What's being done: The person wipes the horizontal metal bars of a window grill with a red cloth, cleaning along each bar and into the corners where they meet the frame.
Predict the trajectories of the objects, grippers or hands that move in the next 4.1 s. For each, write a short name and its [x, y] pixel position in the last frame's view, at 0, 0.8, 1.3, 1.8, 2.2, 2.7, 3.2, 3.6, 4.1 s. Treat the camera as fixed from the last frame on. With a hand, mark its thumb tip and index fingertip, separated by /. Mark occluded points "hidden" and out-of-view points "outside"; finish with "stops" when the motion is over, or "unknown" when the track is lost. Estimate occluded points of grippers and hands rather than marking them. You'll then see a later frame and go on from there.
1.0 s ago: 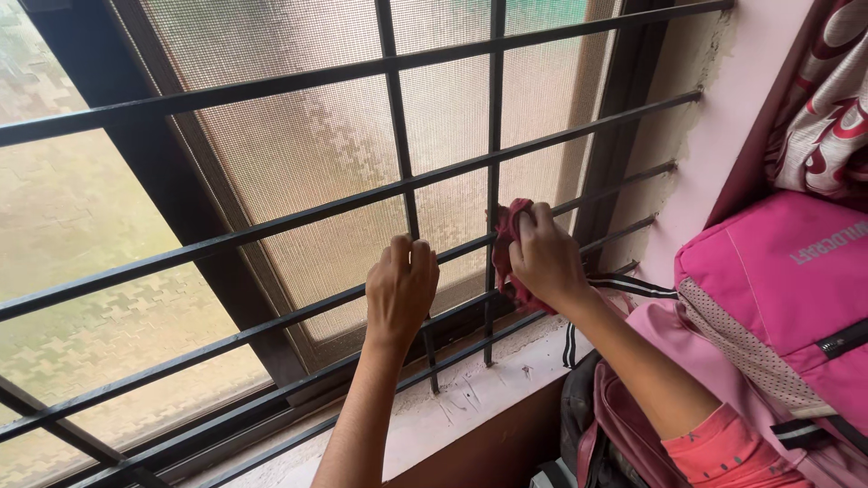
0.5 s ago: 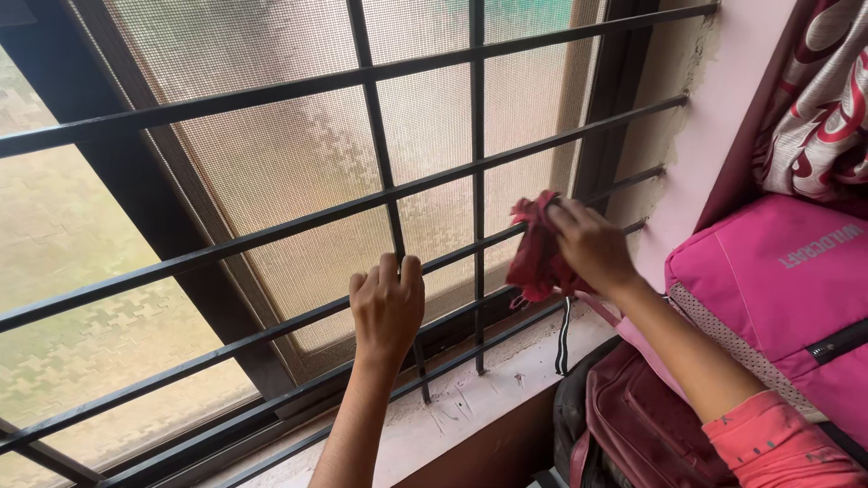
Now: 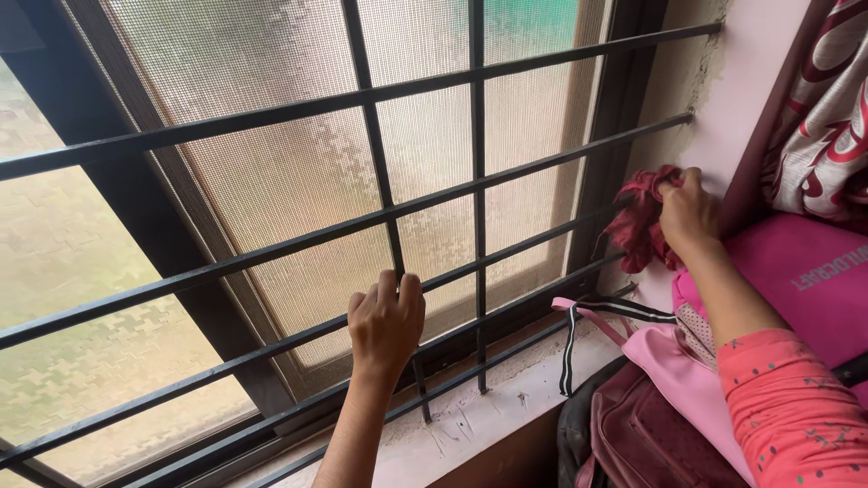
red cloth: [643, 220] [549, 261] [506, 286] [597, 242] [646, 221] [571, 246] [507, 278] [505, 292] [490, 296]
right hand: [665, 196]/[656, 187] [556, 237]/[552, 222] [508, 264]/[502, 242] [611, 220]/[607, 204] [662, 195]/[657, 182] [587, 234]/[593, 210] [500, 271]/[509, 255] [480, 304]/[493, 282] [479, 286]/[489, 280]

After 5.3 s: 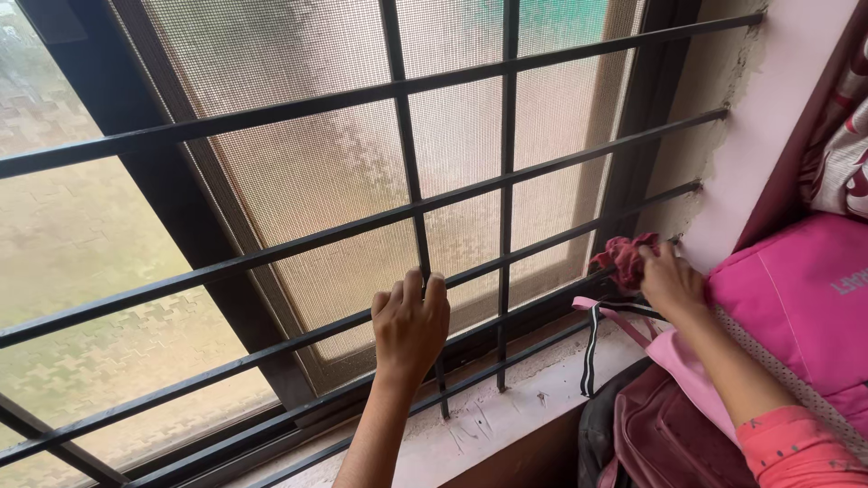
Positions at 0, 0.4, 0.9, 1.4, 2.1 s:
red cloth: [624, 260] [652, 257] [559, 295] [581, 288] [623, 283]
right hand: [649, 275]/[643, 251] [665, 255]/[664, 240] [577, 299]/[569, 274] [608, 285]/[601, 271] [648, 258]/[646, 242]

